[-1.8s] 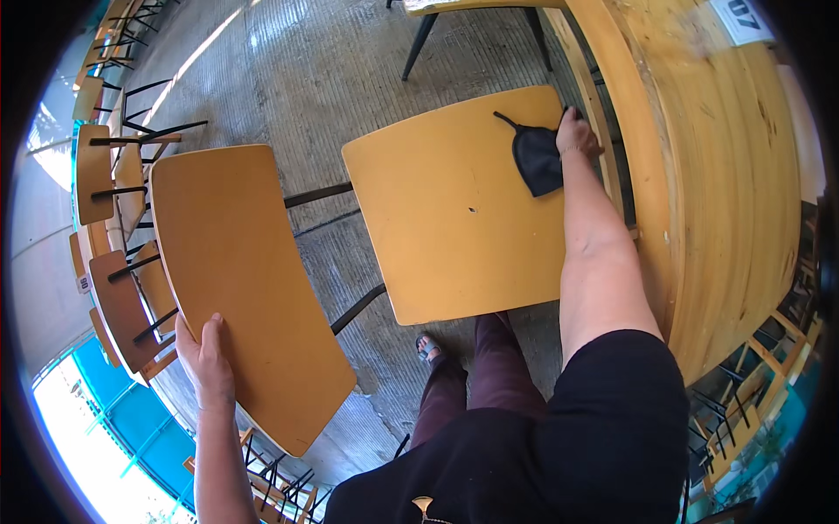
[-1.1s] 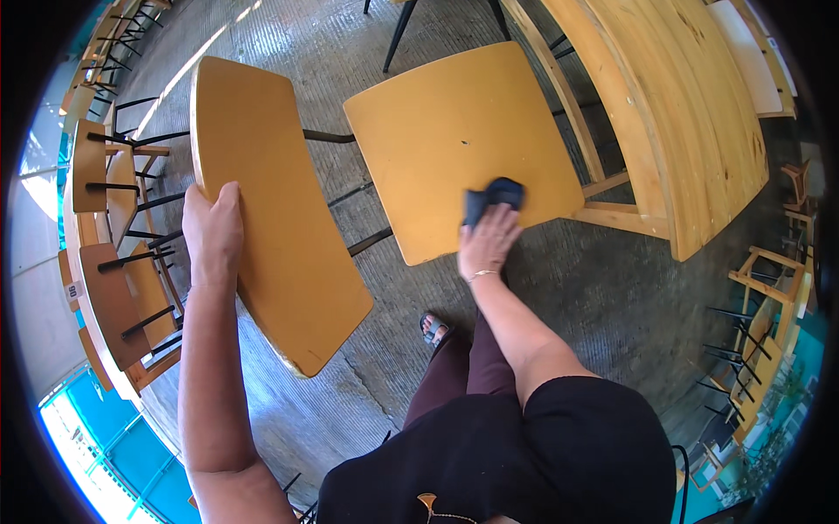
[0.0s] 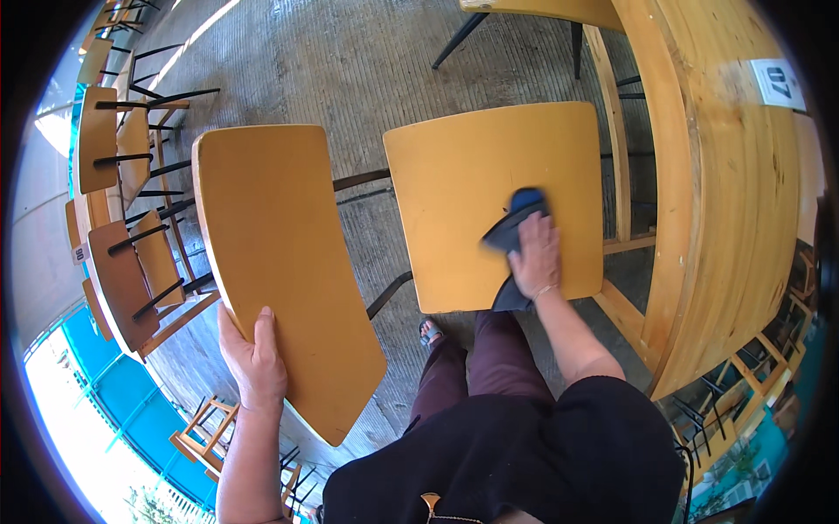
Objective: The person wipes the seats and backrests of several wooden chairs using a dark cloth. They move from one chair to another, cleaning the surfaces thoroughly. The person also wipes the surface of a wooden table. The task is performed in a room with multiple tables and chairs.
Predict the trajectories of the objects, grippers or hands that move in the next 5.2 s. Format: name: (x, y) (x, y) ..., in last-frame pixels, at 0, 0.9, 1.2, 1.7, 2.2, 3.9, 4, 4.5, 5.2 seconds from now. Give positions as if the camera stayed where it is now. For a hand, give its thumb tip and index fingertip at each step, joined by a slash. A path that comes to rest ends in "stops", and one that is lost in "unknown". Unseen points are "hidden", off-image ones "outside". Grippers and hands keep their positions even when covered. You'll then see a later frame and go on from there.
dark cloth: (516, 236) (427, 263) (435, 292) (449, 291) (441, 322) (248, 139) (291, 86) (337, 308) (386, 293)
yellow wooden chair with black legs: (419, 223) (414, 223) (405, 236) (404, 247) (407, 262) outside outside (377, 299) (373, 297)
left hand: (259, 305)/(250, 292) (263, 307)/(257, 298) (262, 309)/(256, 304) (265, 304)/(258, 302) (229, 291)/(263, 287) unknown
right hand: (511, 252)/(523, 218) (415, 287)/(408, 269) (441, 321)/(422, 306) (437, 316)/(421, 308) (443, 297)/(429, 292) (228, 153)/(268, 81) (288, 109)/(317, 74) (335, 341)/(320, 307) (371, 305)/(377, 296)

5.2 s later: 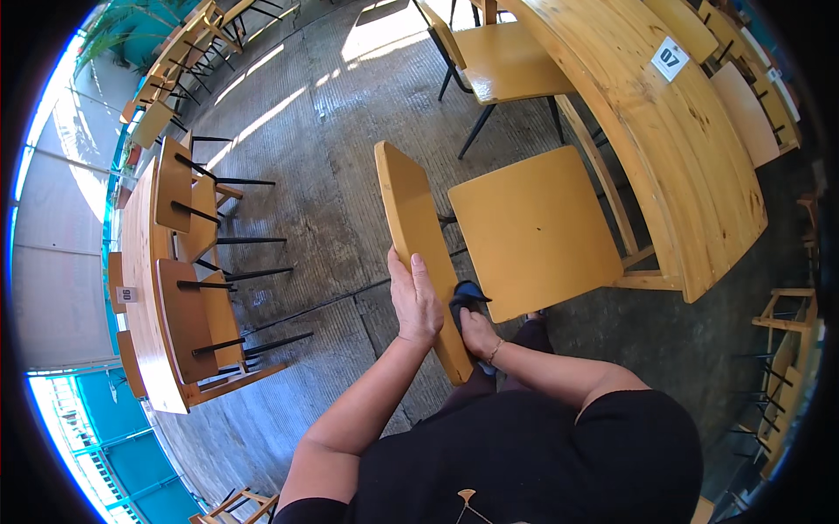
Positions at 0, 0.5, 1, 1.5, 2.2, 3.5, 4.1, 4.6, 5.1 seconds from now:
dark cloth: (468, 304) (438, 190) (445, 294) (493, 379) (436, 410) (474, 264) (404, 187) (448, 177) (410, 142)
yellow wooden chair with black legs: (485, 246) (493, 251) (490, 265) (504, 272) (504, 272) (470, 240) (466, 231) stops
left hand: (415, 254)/(406, 242) (419, 242)/(410, 235) (410, 231)/(416, 225) (403, 302)/(417, 301) (409, 404)/(433, 392) (467, 249)/(492, 258) (422, 196)/(425, 178) (440, 157)/(464, 162) (411, 138)/(426, 146)
right hand: (459, 311)/(458, 313) (435, 200)/(438, 190) (439, 308)/(432, 282) (499, 355)/(490, 360) (503, 421)/(496, 401) (436, 249)/(453, 233) (432, 255)/(446, 233) (437, 258)/(455, 237) (430, 258)/(447, 235)

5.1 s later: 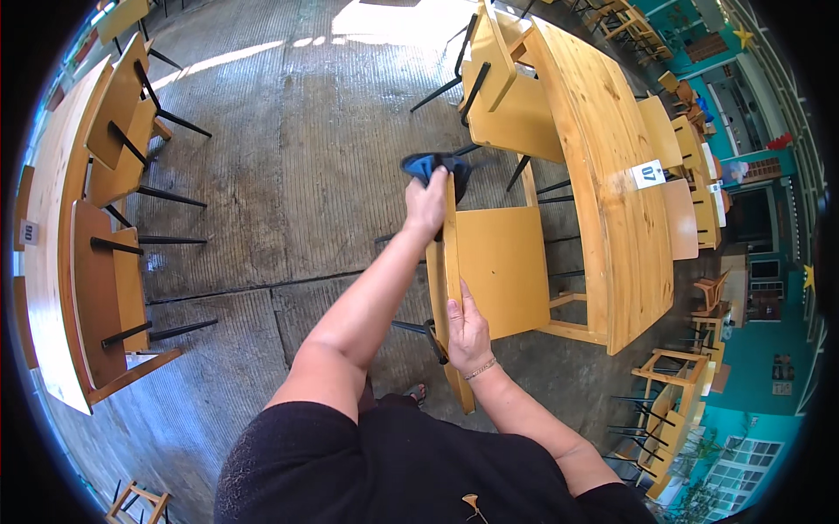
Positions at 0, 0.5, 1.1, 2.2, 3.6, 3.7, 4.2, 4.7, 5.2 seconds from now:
dark cloth: (434, 170) (428, 324) (432, 345) (476, 369) (469, 420) (469, 426) (453, 424) (438, 417) (419, 406)
yellow wooden chair with black legs: (476, 272) (469, 281) (468, 292) (511, 311) (487, 290) (487, 291) (488, 288) (485, 281) (481, 278)
left hand: (443, 170)/(443, 178) (442, 328)/(447, 313) (419, 330)/(436, 331) (502, 402)/(498, 381) (453, 317)/(438, 306) (451, 315)/(437, 306) (428, 151)/(401, 171) (435, 152)/(425, 182) (439, 191)/(432, 203)
right hand: (454, 301)/(462, 278) (459, 298)/(462, 275) (458, 293)/(459, 272) (513, 347)/(480, 346) (485, 406)/(496, 408) (484, 410)/(494, 412) (474, 401)/(465, 410) (470, 395)/(448, 408) (484, 399)/(441, 384)

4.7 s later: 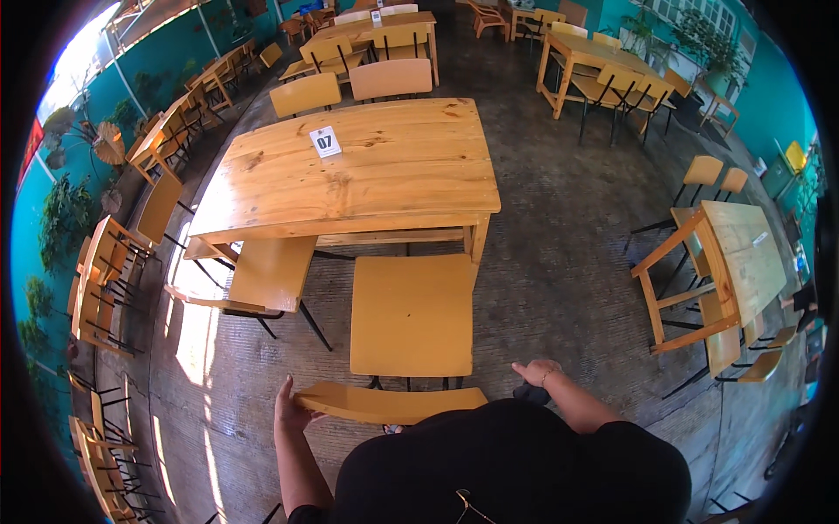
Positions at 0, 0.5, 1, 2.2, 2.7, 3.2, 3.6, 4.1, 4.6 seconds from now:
dark cloth: (531, 393) (501, 423) (491, 427) (470, 325) (474, 315) (527, 381) (557, 417) (623, 433) hidden
yellow wooden chair with black legs: (406, 341) (404, 345) (403, 345) (403, 281) (406, 279) (408, 271) stops
left hand: (290, 379)/(315, 386) (318, 385)/(331, 385) (318, 387)/(333, 387) (319, 285)/(326, 287) (313, 279)/(333, 289) (339, 432)/(336, 422) (359, 393)/(357, 386) (491, 350)/(480, 348) (508, 304)/(499, 301)
right hand: (514, 364)/(528, 379) (509, 367)/(491, 395) (488, 394)/(483, 401) (482, 292)/(481, 299) (492, 279)/(485, 290) (545, 490)/(545, 487) (563, 411)/(564, 409) (622, 424)/(627, 428) (591, 443)/(588, 445)

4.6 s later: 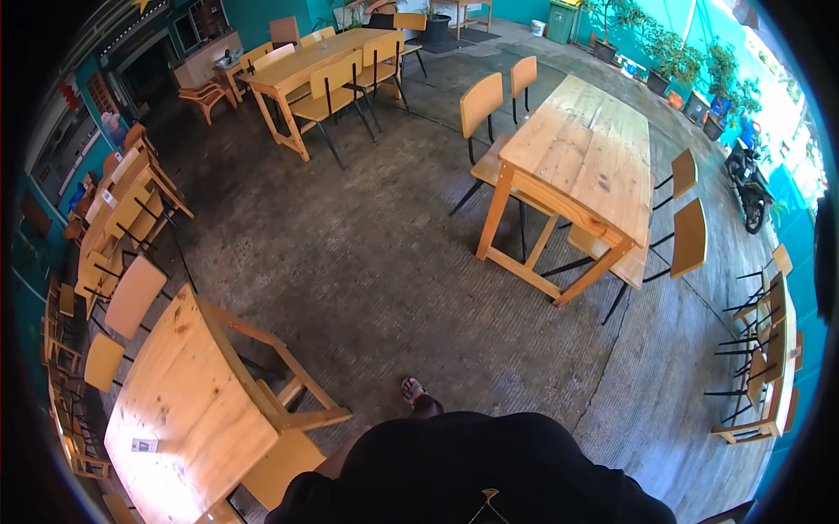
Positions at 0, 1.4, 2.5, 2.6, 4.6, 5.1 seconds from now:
dark cloth: hidden (392, 189) (313, 158) (282, 153) hidden hidden
left hand: (380, 437)/(372, 435) (340, 343)/(342, 346) (228, 291)/(232, 297) (226, 286)/(231, 292) unknown
right hand: (564, 454)/(563, 455) (417, 199)/(422, 200) (312, 157)/(314, 159) (289, 153)/(290, 154) (158, 246)/(161, 241) (125, 291)/(129, 287)

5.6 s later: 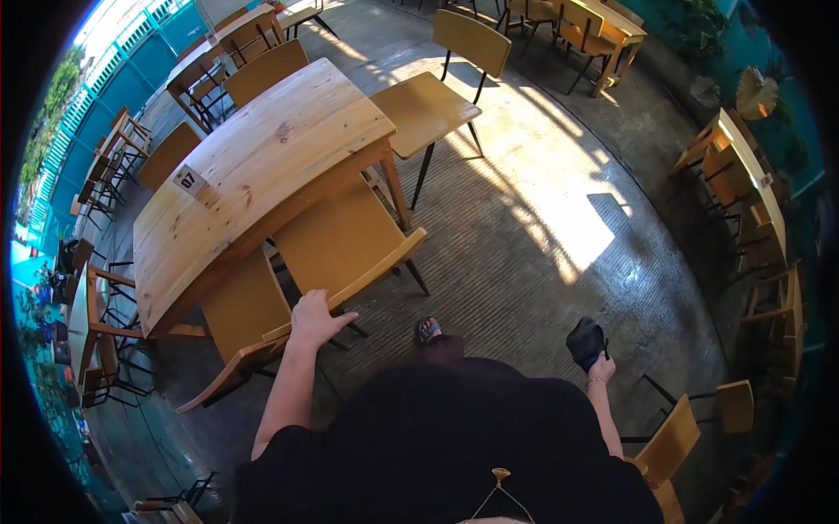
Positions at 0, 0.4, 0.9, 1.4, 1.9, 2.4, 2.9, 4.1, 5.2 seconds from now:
dark cloth: (586, 343) (556, 306) (543, 220) (486, 177) (388, 165) (357, 237) (356, 221) (326, 289) (327, 306)
yellow wooden chair with black legs: (343, 252) (342, 259) (345, 258) (345, 255) (344, 259) (337, 271) stops
left hand: (341, 307)/(323, 290) (348, 311)/(351, 294) (339, 315)/(341, 300) (327, 307)/(310, 298) (316, 298)/(294, 336) (329, 311)/(301, 341) (339, 307)/(306, 335) (334, 300)/(299, 327) (333, 300)/(298, 327)
right hand: (599, 350)/(597, 356) (589, 301)/(590, 311) (548, 206)/(551, 215) (488, 153)/(486, 164) (394, 158)/(380, 163) (370, 230)/(356, 225) (331, 224)/(325, 214) (333, 306)/(315, 304) (333, 322)/(317, 327)

